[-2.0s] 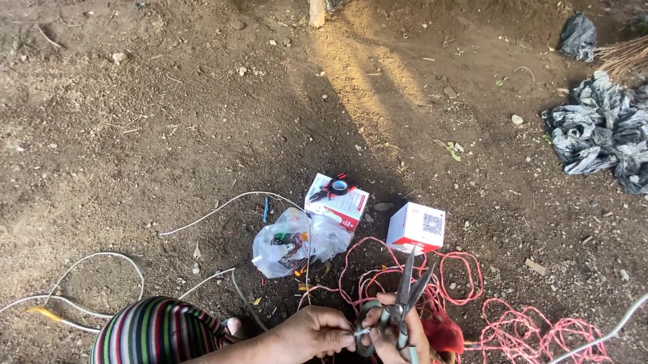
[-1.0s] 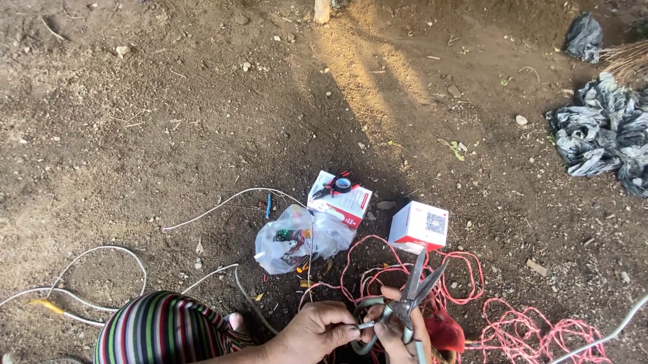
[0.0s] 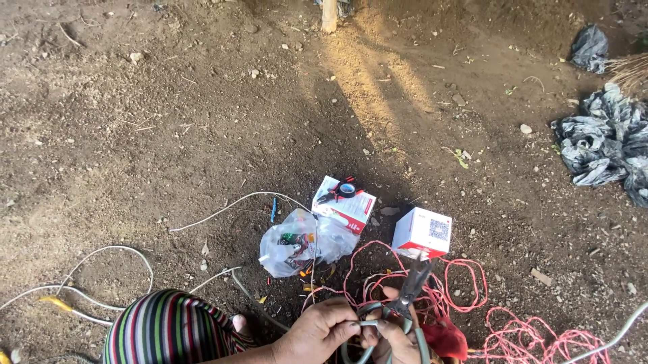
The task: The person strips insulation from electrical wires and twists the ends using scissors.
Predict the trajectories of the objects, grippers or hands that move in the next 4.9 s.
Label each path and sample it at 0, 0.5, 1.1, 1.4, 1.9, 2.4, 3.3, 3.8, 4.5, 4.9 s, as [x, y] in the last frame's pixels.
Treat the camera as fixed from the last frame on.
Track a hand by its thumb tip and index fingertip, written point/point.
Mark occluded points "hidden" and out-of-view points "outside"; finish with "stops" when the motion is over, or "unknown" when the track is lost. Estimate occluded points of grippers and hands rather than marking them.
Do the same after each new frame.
large metal scissors with pale green handles: [402, 306] [400, 317] [402, 317] [400, 319] [389, 319] [406, 315] [406, 291] [402, 287] [399, 295] [404, 294]
white electrical cable: [367, 324] [362, 326] [363, 324] [361, 323] [364, 321] [370, 324] [361, 300] [364, 300] [359, 315] [366, 322]
left hand: [356, 328]/[352, 331] [351, 331]/[349, 324] [353, 331]/[353, 324] [347, 328]/[349, 324] [349, 325]/[351, 323] [356, 336]/[353, 327] [350, 313]/[346, 316] [354, 309]/[353, 311] [346, 320]/[341, 327] [348, 326]/[341, 331]
right hand: [381, 324]/[389, 289] [370, 334]/[393, 295] [372, 327]/[402, 295] [369, 329]/[397, 292] [366, 332]/[389, 293] [374, 322]/[406, 291] [371, 302]/[405, 269] [374, 302]/[402, 265] [366, 323]/[390, 268] [369, 314]/[380, 271]

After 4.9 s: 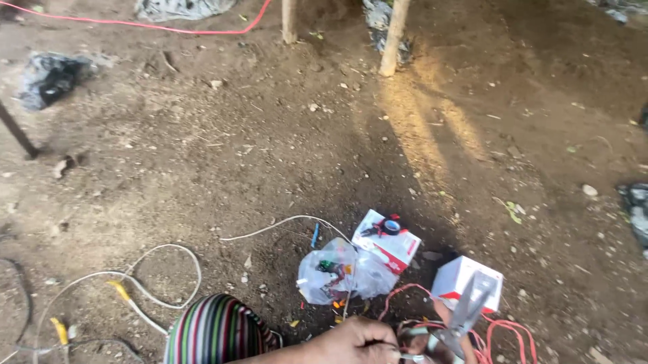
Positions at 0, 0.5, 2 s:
large metal scissors with pale green handles: [452, 338] [440, 336] [456, 352]
white electrical cable: [410, 357] [409, 362] [401, 327]
left hand: [393, 356]/[386, 360] [394, 363]/[388, 363] [380, 332]/[394, 329]
right hand: [412, 350]/[426, 308] [415, 359]/[426, 305] [427, 353]/[454, 328]

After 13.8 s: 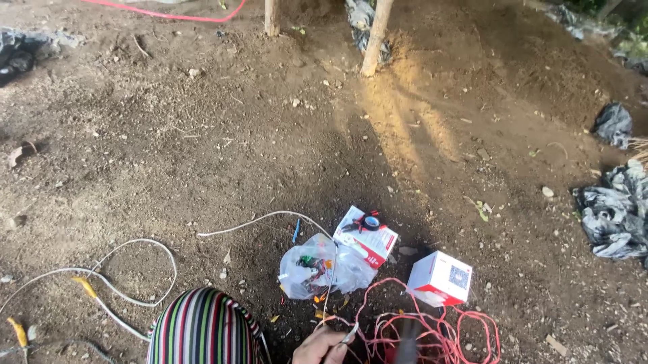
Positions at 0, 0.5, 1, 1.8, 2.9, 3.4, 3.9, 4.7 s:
large metal scissors with pale green handles: hidden hidden hidden [431, 352] [426, 352] [422, 353] [413, 354] [429, 335]
white electrical cable: [349, 336] [346, 327] [358, 327] [369, 324] [363, 323] [363, 324] [359, 321] [378, 332]
left hand: [345, 344]/[349, 340] [339, 336]/[348, 334] [346, 330]/[355, 330] [357, 321]/[365, 321] [350, 319]/[357, 321] [353, 325]/[359, 323] [355, 325]/[357, 321] [371, 332]/[367, 340]

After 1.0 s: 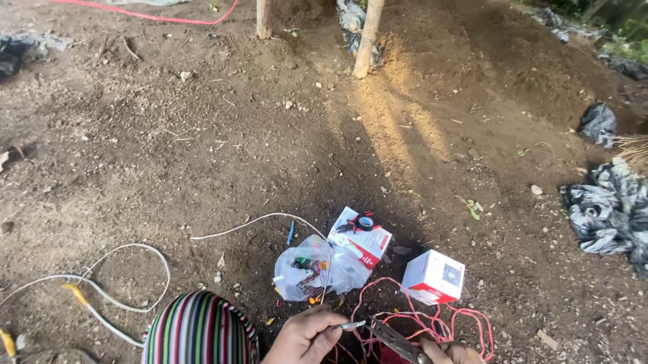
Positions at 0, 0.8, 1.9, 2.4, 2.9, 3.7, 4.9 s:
large metal scissors with pale green handles: hidden [423, 349] [418, 349] [415, 351] [405, 352] [421, 332] [421, 332]
white electrical cable: [350, 326] [361, 322] [354, 321] [355, 323] [351, 320] [370, 330] [370, 306]
left hand: [339, 328]/[347, 329] [349, 320]/[357, 319] [341, 318]/[349, 320] [344, 324]/[351, 321] [346, 323]/[349, 319] [363, 331]/[359, 339] [353, 318]/[363, 320]

